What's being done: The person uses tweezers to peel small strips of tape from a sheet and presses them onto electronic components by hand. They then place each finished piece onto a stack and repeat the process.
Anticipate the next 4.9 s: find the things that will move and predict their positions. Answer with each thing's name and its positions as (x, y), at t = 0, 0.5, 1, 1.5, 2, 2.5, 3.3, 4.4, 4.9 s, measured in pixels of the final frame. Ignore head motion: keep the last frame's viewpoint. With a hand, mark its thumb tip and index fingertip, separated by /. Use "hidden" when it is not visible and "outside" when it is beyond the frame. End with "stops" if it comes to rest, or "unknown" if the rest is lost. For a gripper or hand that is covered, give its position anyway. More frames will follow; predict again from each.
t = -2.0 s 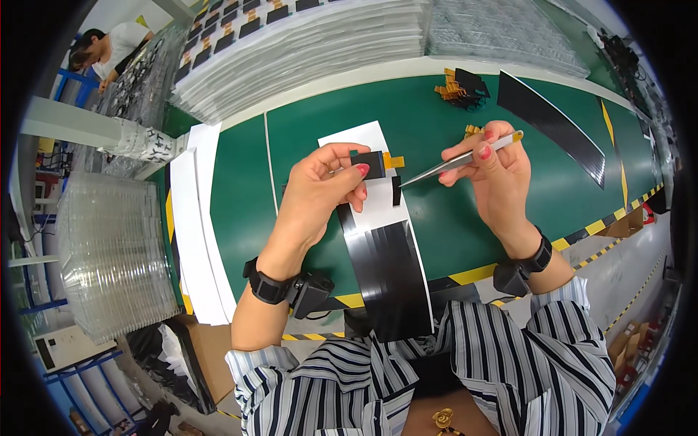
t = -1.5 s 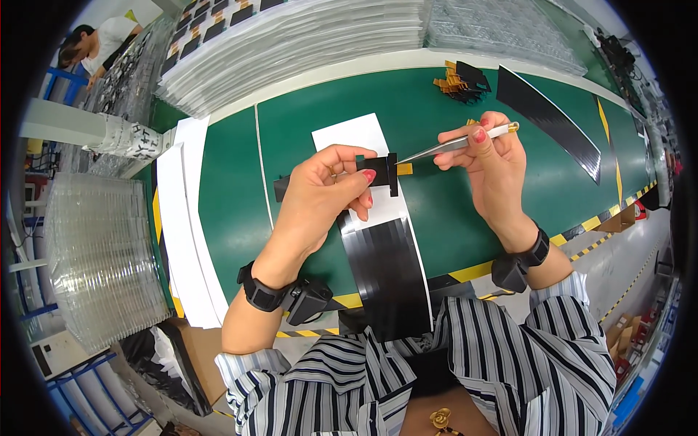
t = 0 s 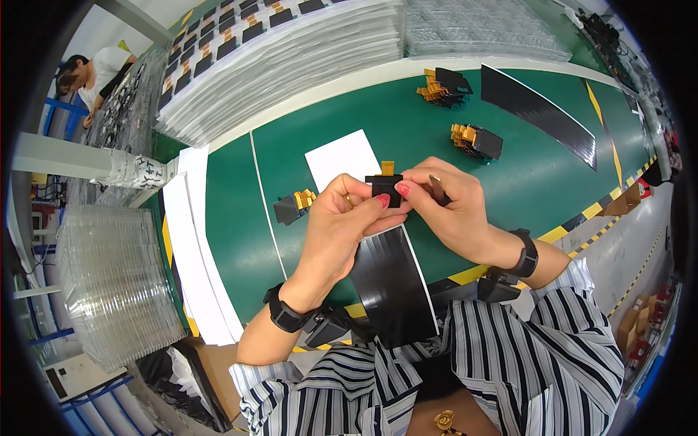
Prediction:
metal tweezers: (436, 187) (434, 195) (439, 189) (400, 189) (366, 190) (358, 212) (398, 206) (406, 160) (403, 163)
black component with orange flex cable: (386, 189) (392, 192) (397, 192) (483, 144) stops
black component with orange flex cable: (288, 208) (288, 208) (288, 208) (288, 208) (288, 208) (288, 208) (309, 244) (349, 174) (355, 179)
small black tape strip: (384, 179) (392, 185) (401, 183) hidden hidden hidden hidden hidden hidden
small black tape strip: hidden hidden hidden hidden hidden (317, 257) (344, 259) (345, 202) (348, 202)
left hand: (381, 199)/(373, 192) (375, 194)/(366, 183) (389, 192)/(391, 184) (388, 198)/(392, 183) (340, 270)/(330, 251) (321, 282)/(315, 264) (297, 276)/(290, 263) (325, 194)/(326, 174) (329, 200)/(332, 183)
right hand: (409, 186)/(403, 180) (409, 189)/(409, 187) (418, 189)/(411, 184) (542, 118)/(532, 111) (365, 182)/(356, 188) (367, 186)/(353, 195) (418, 178)/(394, 189) (429, 144)/(425, 137) (429, 147)/(422, 139)

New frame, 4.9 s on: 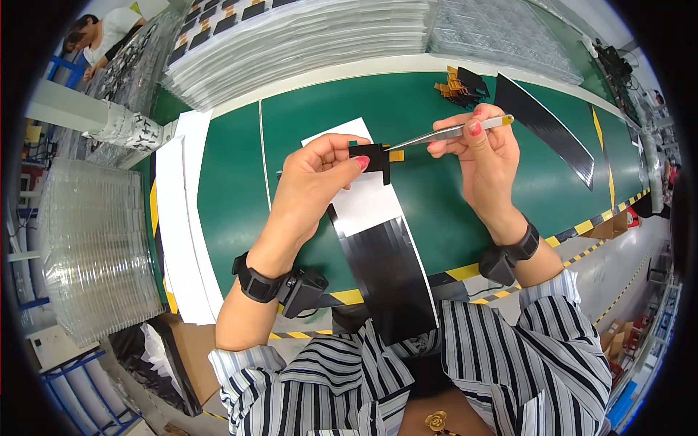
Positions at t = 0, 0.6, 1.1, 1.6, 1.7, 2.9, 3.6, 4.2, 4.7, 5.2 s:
metal tweezers: (449, 133) (452, 125) (509, 130) (459, 165) (460, 154) (464, 174) (477, 184) (503, 199) (531, 157) (546, 131)
black component with orange flex cable: (370, 157) (370, 159) (380, 169) (364, 141) (373, 147) (397, 171) (396, 173) (400, 195) (423, 153) (501, 140)
small black tape strip: (386, 165) (387, 160) (408, 172) (384, 120) (397, 126) (423, 160) (424, 157) (445, 172) hidden hidden
left hand: (364, 161)/(368, 145) (367, 160)/(372, 144) (385, 170)/(388, 153) (380, 142)/(368, 140) (394, 151)/(380, 147) (411, 170)/(411, 157) (402, 161)/(398, 149) (427, 177)/(431, 164) (439, 166)/(439, 129) (441, 148)/(436, 122)
right hand: (479, 121)/(470, 114) (480, 114)/(470, 108) (539, 124)/(523, 105) (436, 155)/(430, 139) (432, 150)/(428, 135) (440, 162)/(441, 152) (436, 169)/(443, 153) (459, 177)/(468, 165) (495, 140)/(494, 126) (540, 137)/(547, 120)

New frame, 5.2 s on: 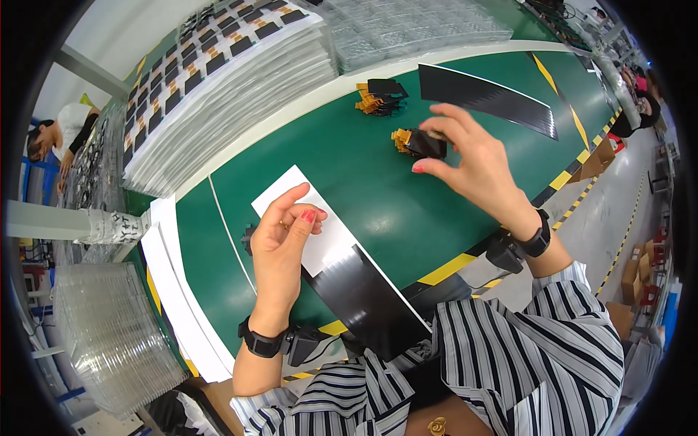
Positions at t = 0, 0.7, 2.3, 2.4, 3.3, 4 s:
metal tweezers: (436, 135) (294, 247) (322, 254) (323, 254) (302, 203) (303, 195)
black component with orange flex cable: (249, 238) (249, 238) (288, 287) (290, 288) (278, 203) (294, 212)
small black tape strip: hidden hidden (286, 309) (287, 309) (257, 247) (266, 237)
left hand: (312, 214)/(307, 187) (289, 314)/(277, 303) (282, 320)/(267, 311) (287, 320)/(271, 311) (237, 236)/(237, 219) (254, 243)/(252, 229)
right hand: (431, 145)/(434, 122) (293, 234)/(292, 242) (340, 213)/(316, 232) (341, 213)/(317, 232) (322, 179)/(318, 169) (319, 175)/(316, 167)

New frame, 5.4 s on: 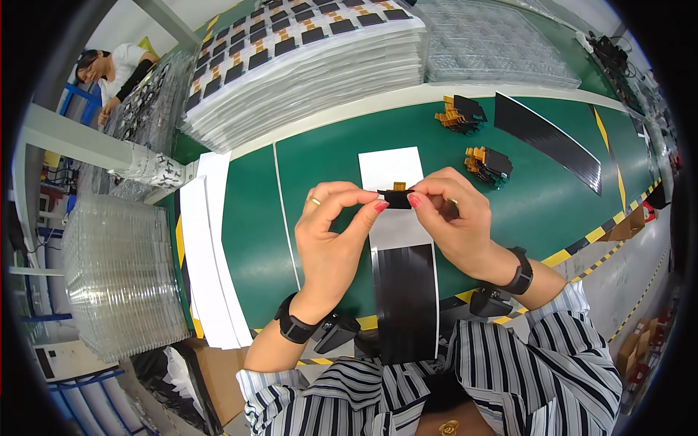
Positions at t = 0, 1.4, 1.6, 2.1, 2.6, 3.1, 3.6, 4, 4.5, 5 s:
metal tweezers: (449, 204) (470, 223) (435, 216) (442, 204) (441, 207) (451, 229) (462, 200) (464, 185) (424, 185) (410, 187)
white backing sheet with black tape strips: (402, 251) (406, 250) (382, 242) (365, 240) stops
black component with orange flex cable: (397, 198) (495, 164) (495, 164) (495, 164) (495, 164) (495, 164) hidden hidden hidden hidden
black component with orange flex cable: (318, 227) (318, 227) (318, 227) (318, 227) (318, 227) (303, 235) (355, 229) (356, 184) (354, 194) (355, 201)
small black tape strip: hidden hidden hidden (398, 234) (396, 233) (401, 265) (390, 246) (394, 223) (361, 211) (355, 217)
left hand: (369, 204)/(365, 197) (397, 284)/(395, 259) (378, 296)/(377, 269) (386, 281)/(389, 250) (382, 281)/(385, 250) (300, 247)/(282, 244) (350, 243)/(358, 232) (352, 198)/(356, 172) (335, 197)/(338, 185) (335, 207)/(337, 193)
right hand: (415, 199)/(417, 193) (475, 203)/(463, 211) (438, 206)/(429, 213) (449, 193)/(441, 196) (453, 190)/(441, 193) (470, 209)/(453, 211) (494, 175)/(470, 176) (495, 167)/(476, 162) (447, 171)/(446, 165) (432, 174)/(428, 166)

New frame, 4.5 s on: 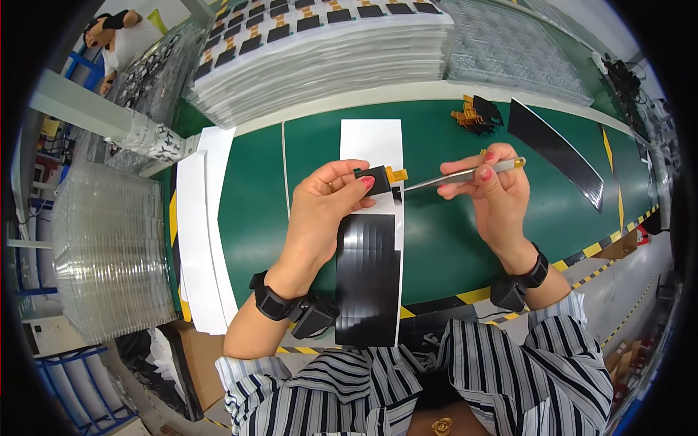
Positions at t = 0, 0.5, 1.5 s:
metal tweezers: (464, 175) (445, 176) (448, 168)
black component with orange flex cable: (374, 180) (372, 188) (381, 193)
left hand: (364, 178)/(367, 166) (361, 190)/(364, 174) (372, 193)/(373, 182)
right hand: (490, 164)/(486, 158) (471, 166)/(465, 158) (472, 158)/(466, 154)

